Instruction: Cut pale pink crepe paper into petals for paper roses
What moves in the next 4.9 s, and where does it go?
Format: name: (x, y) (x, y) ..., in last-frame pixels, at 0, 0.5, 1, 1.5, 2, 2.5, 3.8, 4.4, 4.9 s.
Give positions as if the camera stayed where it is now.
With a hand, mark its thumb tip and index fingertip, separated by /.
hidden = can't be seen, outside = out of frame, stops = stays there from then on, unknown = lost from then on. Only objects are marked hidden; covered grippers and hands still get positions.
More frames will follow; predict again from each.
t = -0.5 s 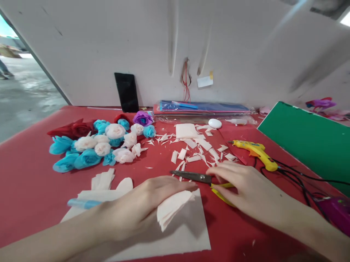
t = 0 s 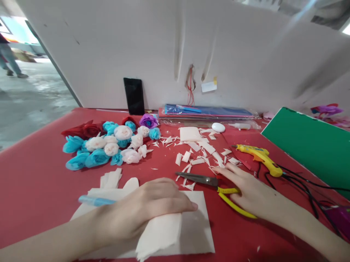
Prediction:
folded stack of pale pink crepe paper: (160, 231) (160, 219) (154, 236) (157, 235) (162, 226) (156, 230) (153, 232) stops
scissors with red and yellow handles: (218, 185) (225, 197) (237, 215) (239, 219) (238, 215) (238, 217) (233, 221) stops
left hand: (176, 220)/(197, 212) (164, 193)/(180, 194) (164, 204)/(182, 201) (164, 203)/(183, 200) (158, 210)/(177, 209) (162, 212)/(185, 209) (168, 213)/(185, 210) (170, 216)/(185, 210) (166, 214)/(185, 211)

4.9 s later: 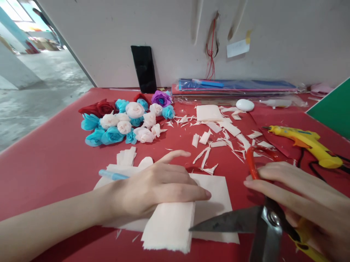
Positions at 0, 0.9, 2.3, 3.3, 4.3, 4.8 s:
folded stack of pale pink crepe paper: (170, 223) (170, 223) (194, 229) (196, 241) (194, 229) (196, 230)
scissors with red and yellow handles: (272, 218) (273, 219) (261, 224) (256, 239) (254, 231) (250, 230)
left hand: (185, 204)/(208, 203) (186, 204)/(207, 202) (189, 191)/(203, 196) (194, 203)/(209, 207) (190, 198)/(206, 199) (191, 197)/(205, 197)
right hand: (284, 205)/(244, 187) (286, 206)/(245, 189) (304, 220)/(242, 201) (298, 227)/(243, 220) (296, 213)/(249, 208) (288, 212)/(245, 209)

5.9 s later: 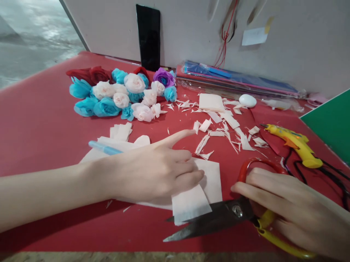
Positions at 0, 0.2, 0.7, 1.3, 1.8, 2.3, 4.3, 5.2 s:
folded stack of pale pink crepe paper: (190, 202) (191, 202) (191, 200) (192, 183) (192, 161) (199, 165) (205, 191) (220, 209)
scissors with red and yellow handles: (240, 211) (239, 211) (242, 221) (245, 156) (243, 147) (255, 151) stops
left hand: (189, 174)/(200, 177) (187, 176)/(198, 176) (189, 175)/(199, 175) (191, 165)/(208, 172) (223, 172)/(247, 174) (219, 185)/(243, 172) (149, 176)/(199, 216) unknown
right hand: (276, 199)/(238, 192) (273, 197)/(236, 194) (278, 207)/(245, 204) (248, 160)/(247, 149) (246, 167)/(229, 157) (203, 188)/(205, 213) (197, 197)/(217, 217) (207, 211)/(206, 241)

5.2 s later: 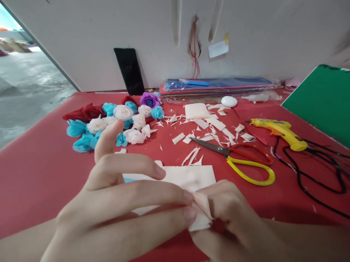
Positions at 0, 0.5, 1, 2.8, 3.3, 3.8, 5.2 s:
folded stack of pale pink crepe paper: (200, 211) (199, 208) (199, 214) (192, 202) (192, 203) (194, 207) (206, 215)
left hand: (187, 200)/(189, 218) (186, 217)/(193, 230) (189, 202)/(192, 226) unknown
right hand: (196, 216)/(199, 244) (193, 209)/(202, 249) (190, 210)/(200, 244) (200, 198)/(195, 206) (195, 199)/(192, 203) (202, 199)/(196, 208) (193, 201)/(210, 231)

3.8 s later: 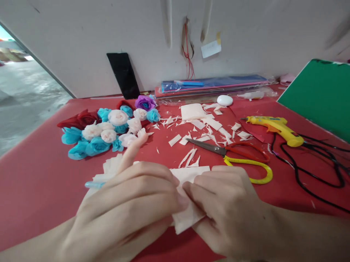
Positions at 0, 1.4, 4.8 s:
folded stack of pale pink crepe paper: (187, 210) (197, 219) (191, 213)
left hand: (168, 206)/(187, 206) (143, 231)/(181, 238) unknown
right hand: (196, 202)/(192, 211) (186, 205)/(204, 235) (172, 257)/(218, 249)

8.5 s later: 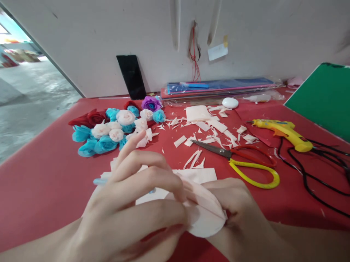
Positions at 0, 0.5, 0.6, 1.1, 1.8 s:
folded stack of pale pink crepe paper: (202, 209) (192, 208) (190, 204) (183, 197) (197, 212)
left hand: (169, 203)/(190, 226) (173, 202)/(195, 186) (172, 205)/(193, 184) (176, 194)/(180, 193) (171, 205)/(193, 208)
right hand: (190, 210)/(222, 227) (199, 216)/(216, 225) (198, 210)/(204, 223) (199, 201)/(197, 213) (190, 208)/(208, 233)

